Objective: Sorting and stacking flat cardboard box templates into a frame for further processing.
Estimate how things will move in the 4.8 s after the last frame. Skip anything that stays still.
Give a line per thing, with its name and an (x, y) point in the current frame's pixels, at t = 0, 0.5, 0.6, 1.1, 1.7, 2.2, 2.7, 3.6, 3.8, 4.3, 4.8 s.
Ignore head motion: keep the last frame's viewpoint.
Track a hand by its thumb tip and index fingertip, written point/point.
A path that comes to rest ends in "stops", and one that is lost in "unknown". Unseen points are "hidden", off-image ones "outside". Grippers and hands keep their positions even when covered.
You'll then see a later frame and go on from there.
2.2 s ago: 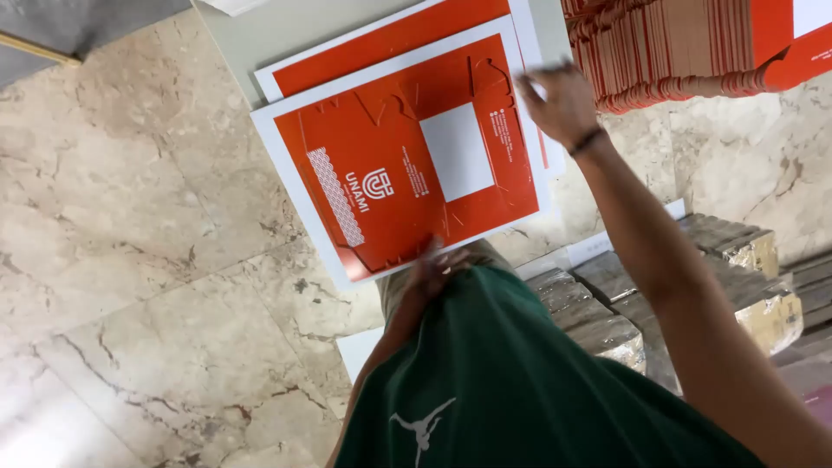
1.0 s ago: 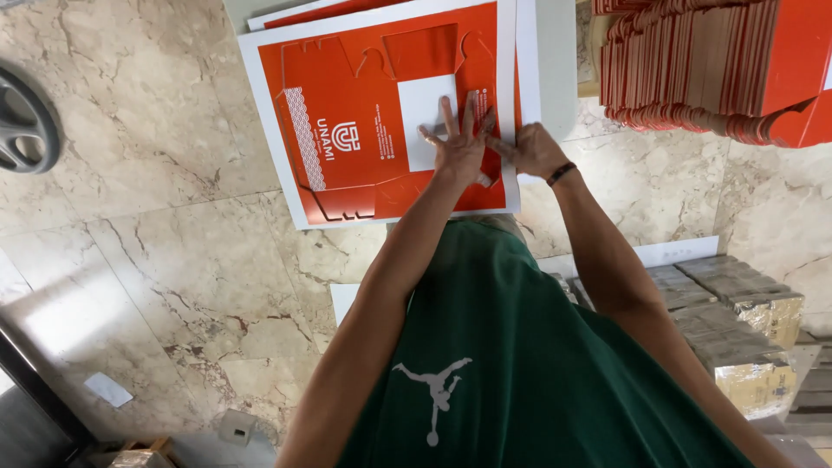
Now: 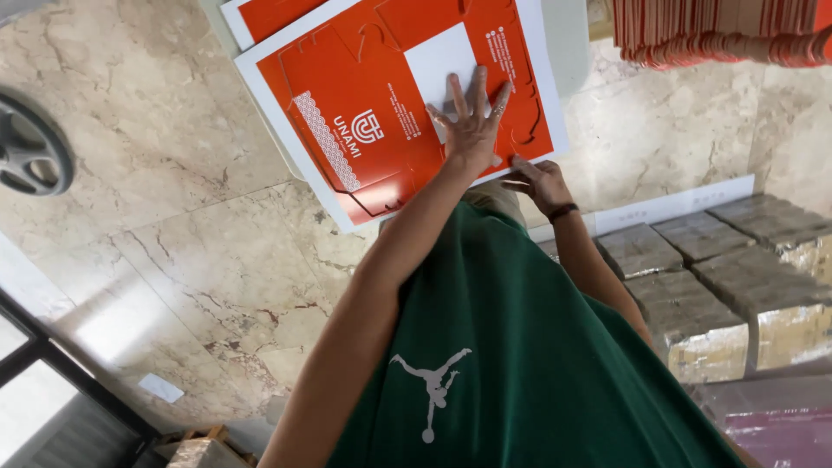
orange UNAMI die-cut box blanks: (397, 97) (402, 97) (404, 98) (406, 101) (417, 104) (394, 101) (402, 93) (403, 95) (407, 102) (401, 101) (407, 99)
white-edged orange cardboard border frames: (397, 94) (402, 94) (404, 93) (404, 98) (413, 100) (387, 98) (398, 91) (402, 94) (403, 101) (399, 99) (403, 94)
left hand: (480, 148)/(508, 84) (489, 153)/(507, 82) (494, 143)/(506, 78) (494, 108)/(498, 32) (497, 93)/(500, 29) (409, 177)/(405, 102) (412, 155)/(410, 85) (417, 154)/(416, 86) (416, 154)/(416, 85) (414, 152)/(407, 92) (419, 147)/(404, 88)
right hand: (516, 158)/(511, 168) (502, 156)/(506, 162) (512, 151)/(505, 158) (524, 132)/(526, 141) (529, 138)/(530, 149) (397, 165)/(422, 186) (422, 161)/(433, 195) (422, 171)/(434, 197) (441, 167)/(445, 178) (424, 158)/(428, 175) (434, 172)/(437, 195)

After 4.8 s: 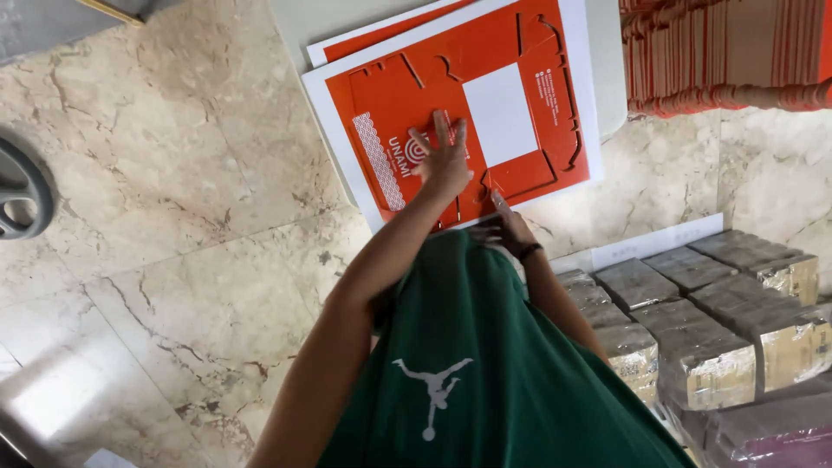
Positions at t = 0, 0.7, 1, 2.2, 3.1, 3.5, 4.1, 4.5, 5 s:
white-edged orange cardboard border frames: (459, 122) (454, 124) (463, 122) outside outside outside outside outside outside
left hand: (470, 171)/(460, 116) (377, 179)/(342, 178) (378, 181)/(346, 180) outside outside outside outside outside outside
right hand: (490, 192)/(482, 217) (557, 94)/(582, 77) (558, 86)/(582, 71) outside outside outside outside outside outside

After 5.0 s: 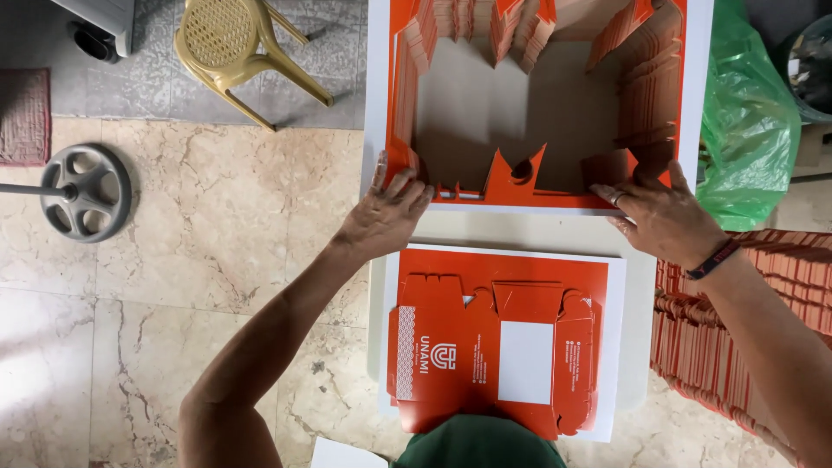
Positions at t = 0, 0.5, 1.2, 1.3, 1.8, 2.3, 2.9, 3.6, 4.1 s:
white-edged orange cardboard border frames: (536, 88) (533, 88) (537, 82) (536, 82) (535, 83) (533, 78) (535, 78) (555, 65) (536, 84)
left hand: (410, 206)/(430, 186) (420, 191)/(427, 192) (430, 208)/(426, 192) (435, 218)/(428, 192) (417, 56)/(362, 24) (407, 64)/(372, 52) (400, 62)/(370, 60) (398, 39)/(350, 3) (410, 70)/(372, 8)
right hand: (612, 219)/(598, 183) (613, 218)/(598, 182) (606, 220)/(607, 184) (605, 224)/(602, 182) (697, 83)/(716, 90) (669, 48)/(697, 84) (671, 79)/(722, 68) (703, 48)/(764, 33) (665, 80)/(715, 88)

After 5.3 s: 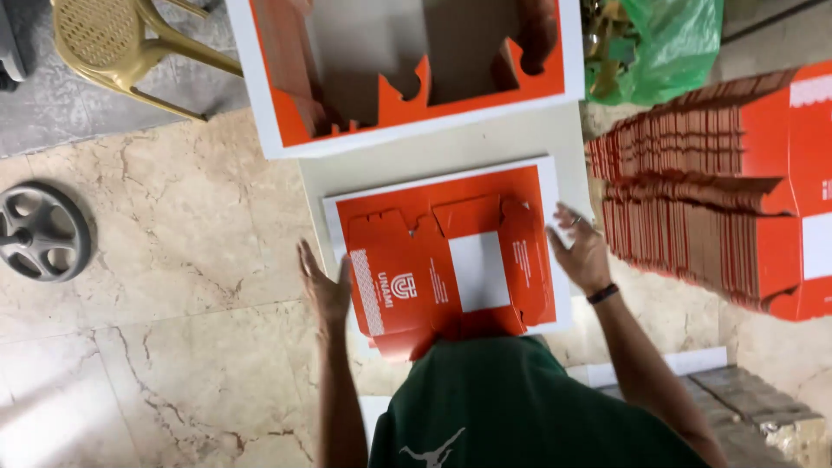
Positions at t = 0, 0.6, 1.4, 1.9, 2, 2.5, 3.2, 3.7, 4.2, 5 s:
orange UNAMI die-cut box blanks: (449, 276) (447, 289) outside (830, 179) outside outside (785, 235) stops
left hand: (346, 251)/(302, 233) (365, 305)/(352, 280) (700, 102)/(727, 73) (734, 85)/(729, 33) (733, 85)/(721, 44) (784, 91)/(781, 47) (385, 180)/(366, 157) (368, 206)/(355, 172) stops
right hand: (545, 223)/(557, 201) (536, 266)/(540, 251) (812, 344)/(795, 341) outside outside outside (629, 329)/(636, 319) (577, 357)/(577, 352) (566, 361)/(569, 353) (554, 351)/(561, 349)

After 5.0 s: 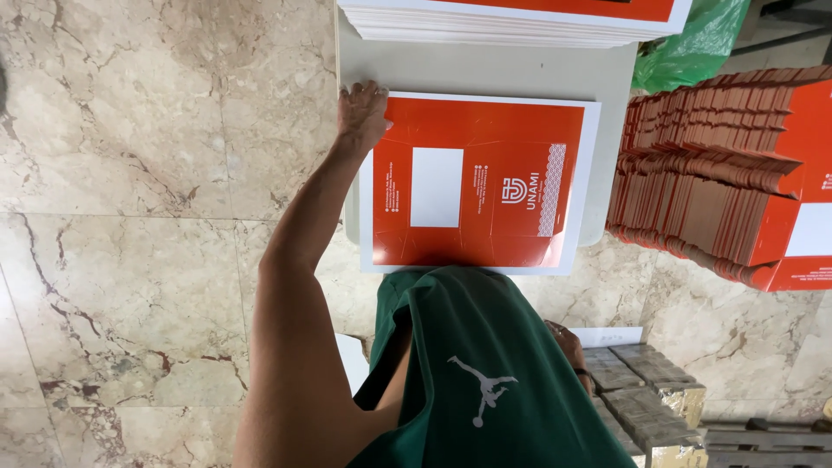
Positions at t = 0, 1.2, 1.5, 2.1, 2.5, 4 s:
white-edged orange UNAMI printed sheets: (476, 185) (476, 185) (477, 186) (476, 183) (478, 193) (468, 204)
left hand: (390, 124)/(383, 90) (394, 124)/(386, 94) (384, 112)/(374, 103) (378, 155)/(374, 148) (387, 224)/(371, 200) (375, 100)/(376, 92)
right hand: (539, 308)/(542, 308) (541, 322)/(542, 322) (548, 324)/(550, 325) (566, 297)/(569, 293) (576, 261)/(584, 259) (555, 273)/(571, 265)

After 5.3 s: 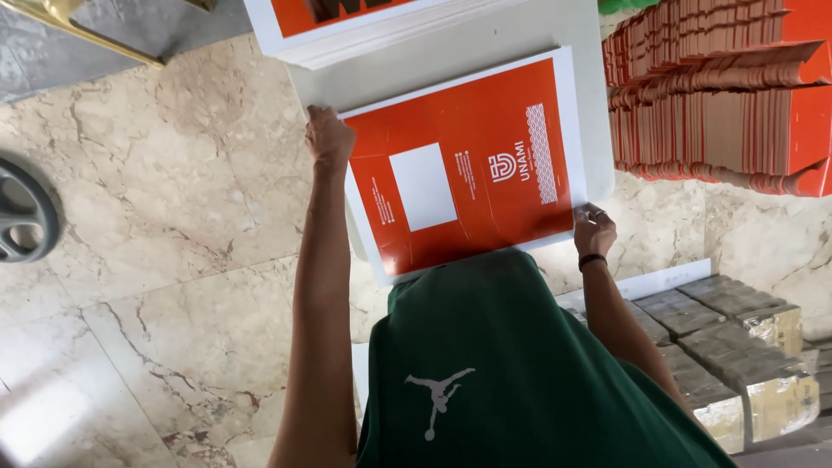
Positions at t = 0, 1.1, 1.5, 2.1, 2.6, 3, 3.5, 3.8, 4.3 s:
white-edged orange UNAMI printed sheets: (464, 169) (468, 164) (468, 165) (468, 163) (466, 162) (461, 166) (457, 172) (442, 176) (445, 183)
left hand: (337, 120)/(336, 117) (363, 126)/(346, 116) (361, 127)/(346, 118) (361, 125)/(343, 110) (358, 123)/(347, 110) (347, 128)/(348, 121) (366, 202)/(356, 184) (350, 223)/(329, 205) (349, 229)/(323, 212)

